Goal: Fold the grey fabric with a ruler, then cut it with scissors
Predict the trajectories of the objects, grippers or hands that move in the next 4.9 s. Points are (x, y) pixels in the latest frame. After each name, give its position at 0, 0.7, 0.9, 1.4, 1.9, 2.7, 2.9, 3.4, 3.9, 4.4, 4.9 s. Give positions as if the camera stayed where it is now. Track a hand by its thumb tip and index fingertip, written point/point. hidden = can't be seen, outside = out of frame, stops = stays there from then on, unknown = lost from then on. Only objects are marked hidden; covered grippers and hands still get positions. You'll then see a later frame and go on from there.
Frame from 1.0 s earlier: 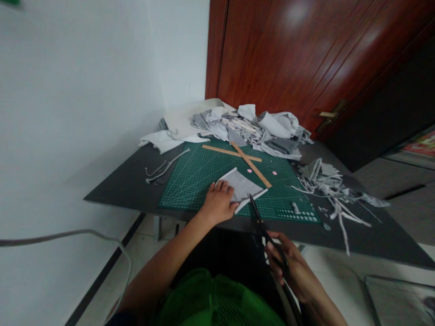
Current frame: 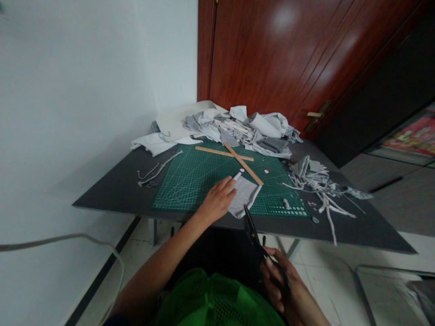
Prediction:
grey fabric piece with curled edges: (241, 195) (212, 183) (211, 187) (206, 191) (204, 198) (206, 198) (206, 198) (206, 199) (207, 197) (214, 190) (212, 195)
black tailor scissors: (257, 243) (246, 233) (237, 238) (253, 225) (242, 239) (247, 221) (248, 229) (246, 223) (247, 220) (252, 223) (252, 216)
left hand: (231, 199)/(237, 194) (216, 194)/(209, 194) (217, 197)/(208, 194) (219, 203)/(222, 203) (222, 210)/(225, 203) (231, 230)/(232, 208) (230, 231)/(228, 207) (232, 228)/(226, 207) (232, 232)/(230, 208) (238, 225)/(234, 204) (226, 206)/(232, 196)
right hand: (268, 256)/(262, 251) (252, 254)/(249, 242) (243, 256)/(241, 247) (257, 240)/(255, 232) (249, 256)/(247, 248) (251, 230)/(250, 227) (255, 245)/(252, 236) (251, 232)/(249, 229) (254, 234)/(250, 229) (259, 234)/(256, 229) (257, 225)/(256, 222)

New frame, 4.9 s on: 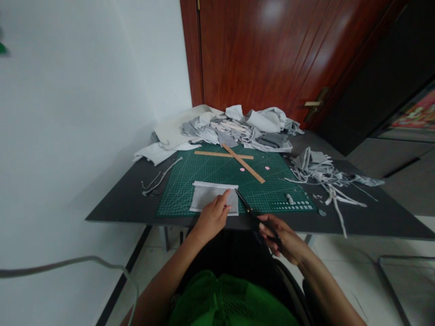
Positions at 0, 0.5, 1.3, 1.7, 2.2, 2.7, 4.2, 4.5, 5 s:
black tailor scissors: (254, 216) (253, 217) (267, 248) (260, 255) (252, 253) (251, 247) (249, 249) (250, 246) (247, 239)
left hand: (228, 207)/(233, 196) (232, 218)/(235, 219) (235, 221)/(241, 223) stops
right hand: (258, 224)/(258, 221) (255, 221)/(256, 220) (275, 270)/(273, 262) (268, 279)/(264, 271) (260, 274)/(255, 270) (252, 262)/(249, 248) (251, 267)/(248, 251) (251, 261)/(247, 252) (246, 250)/(246, 243)

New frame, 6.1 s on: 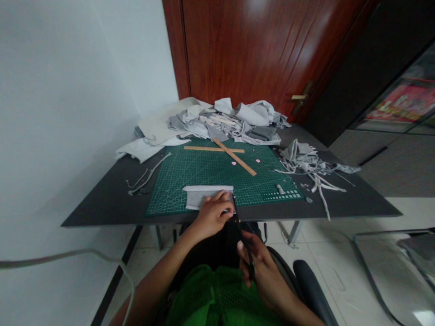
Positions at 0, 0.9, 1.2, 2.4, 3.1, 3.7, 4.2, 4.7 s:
grey fabric piece with curled edges: (209, 198) (211, 207) (212, 205) stops
black tailor scissors: (241, 228) (249, 236) (249, 236) (251, 232) (248, 228) stops
left hand: (229, 213)/(231, 215) (237, 218)/(239, 219) (229, 205)/(234, 211) (233, 217)/(223, 183) (234, 219)/(222, 182) unknown
right hand: (240, 242)/(239, 234) (254, 252)/(248, 245) (254, 252)/(247, 244) (259, 249)/(255, 242) (252, 240)/(250, 235) stops

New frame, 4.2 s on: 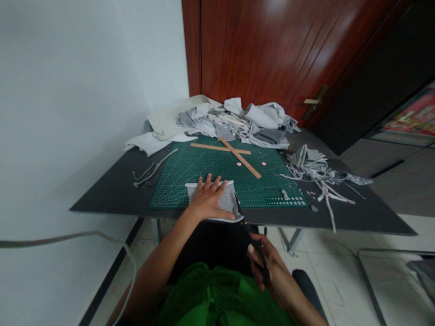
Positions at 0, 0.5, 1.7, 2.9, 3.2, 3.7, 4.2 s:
black tailor scissors: (247, 230) (248, 229) (247, 226) (246, 229) (252, 240) (247, 234) (247, 234)
left hand: (235, 220)/(226, 182) (235, 220)/(226, 182) (238, 211)/(227, 184) (234, 201)/(225, 182) (239, 208)/(228, 192) (230, 196)/(224, 186) (226, 195)/(221, 191)
right hand: (250, 244)/(248, 238) (251, 244)/(249, 238) (246, 234)/(246, 229) (251, 244)/(250, 237) (264, 260)/(261, 251) (254, 250)/(251, 243) (255, 250)/(253, 244)

